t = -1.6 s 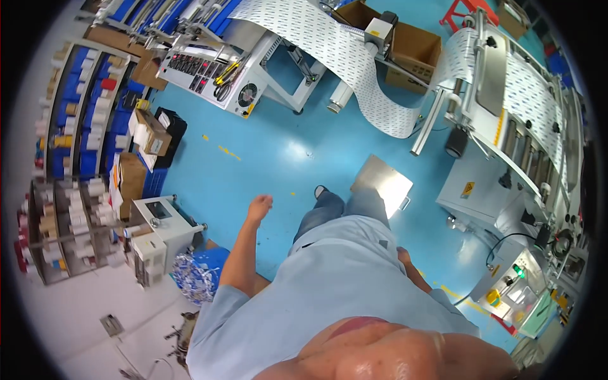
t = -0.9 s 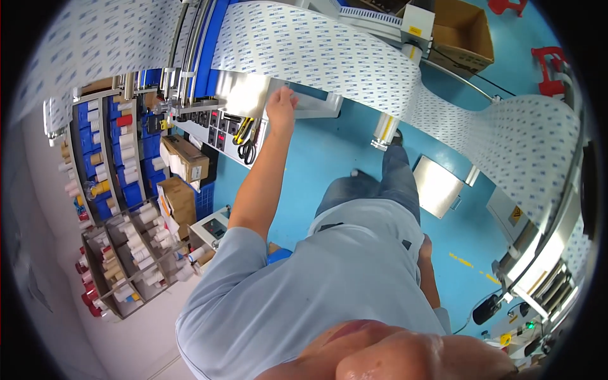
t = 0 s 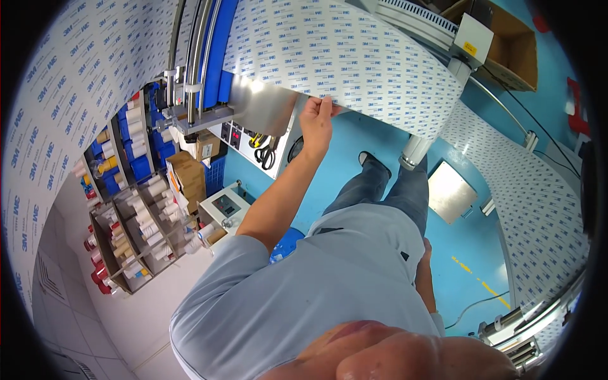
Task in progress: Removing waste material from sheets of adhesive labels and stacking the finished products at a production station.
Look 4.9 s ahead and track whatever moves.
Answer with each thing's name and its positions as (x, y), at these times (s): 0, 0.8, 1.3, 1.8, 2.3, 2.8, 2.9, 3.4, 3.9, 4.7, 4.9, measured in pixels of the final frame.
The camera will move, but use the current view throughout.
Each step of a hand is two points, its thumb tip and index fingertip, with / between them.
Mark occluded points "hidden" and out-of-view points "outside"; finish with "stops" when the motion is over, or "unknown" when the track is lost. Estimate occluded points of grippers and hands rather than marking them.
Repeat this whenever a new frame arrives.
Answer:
right hand: (419, 239)/(418, 236) (431, 246)/(431, 242) (436, 248)/(435, 245) (437, 246)/(435, 244) (434, 236)/(432, 232) (439, 244)/(434, 244) (438, 246)/(434, 247) (440, 250)/(436, 249) (434, 252)/(437, 253) (413, 275)/(412, 274) (393, 296)/(393, 294)

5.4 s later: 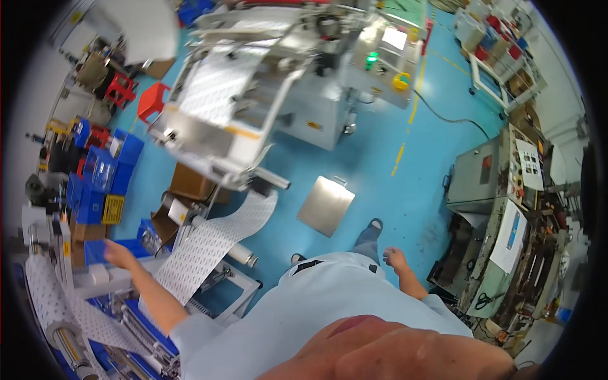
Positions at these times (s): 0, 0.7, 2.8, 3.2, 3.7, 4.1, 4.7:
left hand: (108, 243)/(112, 248) (470, 89)/(467, 91) (441, 15)/(444, 16) (427, 24)/(428, 23) (420, 31)/(421, 31) (417, 32)/(418, 33) (415, 33)/(417, 34)
right hand: (386, 251)/(385, 249) (474, 100)/(471, 100) outside (438, 6)/(439, 6) (445, 17)/(445, 17) stops

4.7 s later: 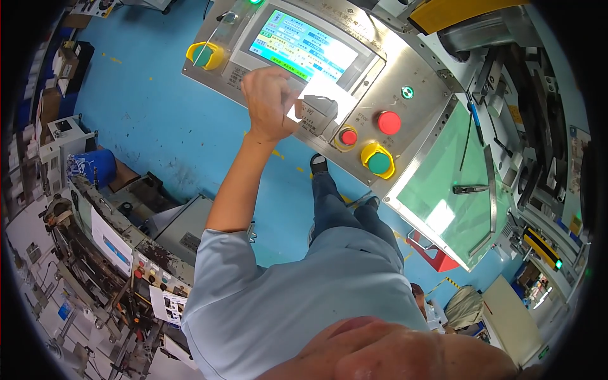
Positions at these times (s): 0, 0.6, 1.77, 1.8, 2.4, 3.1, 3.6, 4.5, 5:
left hand: (293, 89)/(285, 88) (266, 67)/(258, 65) (275, 50)/(268, 51) (274, 52)/(268, 53) (267, 81)/(260, 82) (271, 62)/(264, 63) (278, 50)/(270, 52) (328, 191)/(330, 192) (480, 313)/(482, 312)
right hand: (408, 288)/(409, 283) (410, 286)/(411, 282) (411, 286)/(412, 280) (411, 286)/(412, 280) (413, 288)/(414, 283) (411, 285)/(412, 281) (411, 286)/(413, 281) (407, 299)/(408, 294) (424, 304)/(423, 302)

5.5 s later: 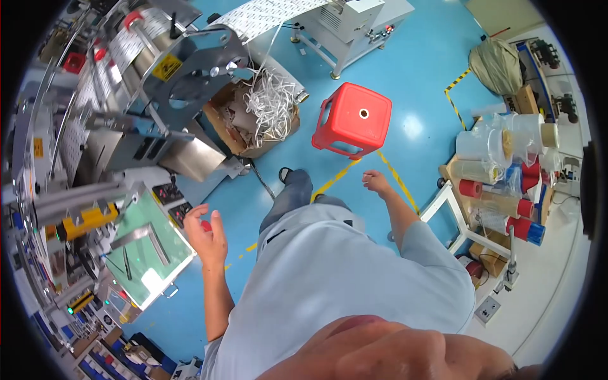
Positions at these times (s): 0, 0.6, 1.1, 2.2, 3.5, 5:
red plastic stool: (353, 120) (362, 73) (363, 67) (311, 68) stops
left hand: (216, 214)/(208, 211) (212, 121)/(203, 120) (190, 153)/(169, 163) (207, 173)/(193, 173) (259, 33)/(261, 35) (271, 20)/(267, 24)
right hand: (364, 176)/(363, 174) (363, 100)/(362, 103) (348, 67)/(347, 66) (326, 38)/(326, 41) (283, 20)/(273, 21) (275, 31)/(271, 33)

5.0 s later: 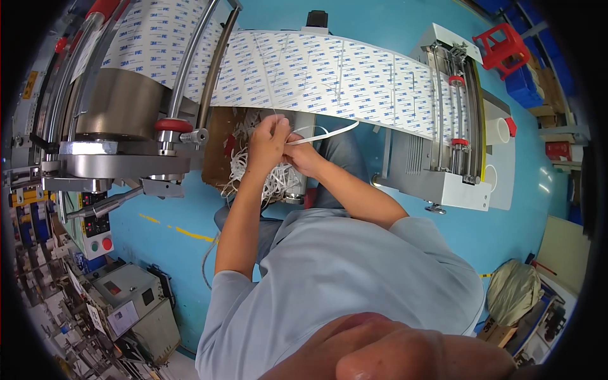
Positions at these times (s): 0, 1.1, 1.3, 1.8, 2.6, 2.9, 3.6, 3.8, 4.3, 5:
thin white waste strip: (318, 137) (344, 137) (347, 143) (351, 152) (346, 140) (305, 152) (295, 136) (292, 134) (294, 134) (309, 136)
left hand: (284, 122)/(281, 119) (228, 165)/(233, 165) (228, 169)/(222, 166) (225, 188)/(221, 193) (308, 84)/(304, 81) (274, 119)/(269, 123) (258, 140)/(263, 143) (253, 140)/(259, 144) (257, 145)/(261, 150) (216, 185)/(219, 188)
right hand: (275, 144)/(271, 139) (337, 143)/(328, 133) (348, 141)/(334, 145) (358, 150)/(346, 157) (333, 153)/(321, 159) (299, 177)/(291, 184) (298, 154)/(292, 132) (299, 156)/(292, 132) (299, 157)/(292, 131) (255, 165)/(250, 164)

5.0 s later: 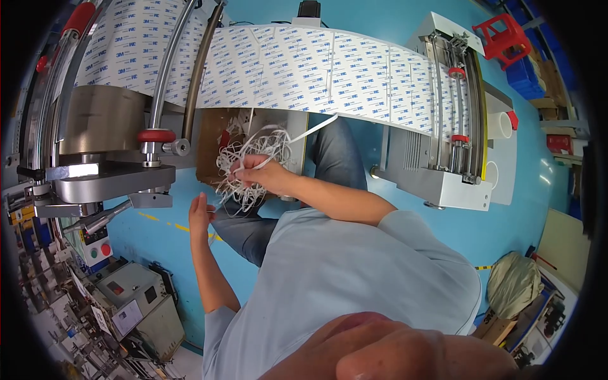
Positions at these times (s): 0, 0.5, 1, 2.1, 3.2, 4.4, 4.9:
thin white waste strip: (296, 139) (289, 125) (272, 134) (290, 147) (272, 127) (284, 142) (272, 144)
left hand: (203, 194)/(207, 196) (270, 137)/(262, 130) (251, 138)/(257, 139) (222, 175)/(208, 163) (245, 143)/(243, 139) (244, 170)/(242, 160) (225, 177)/(227, 170)
right hand: (239, 175)/(234, 173) (254, 175)/(246, 160) (288, 151)/(287, 144) (246, 173)/(243, 169) (271, 159)/(266, 143) (261, 156)/(256, 143) (304, 131)/(303, 120)

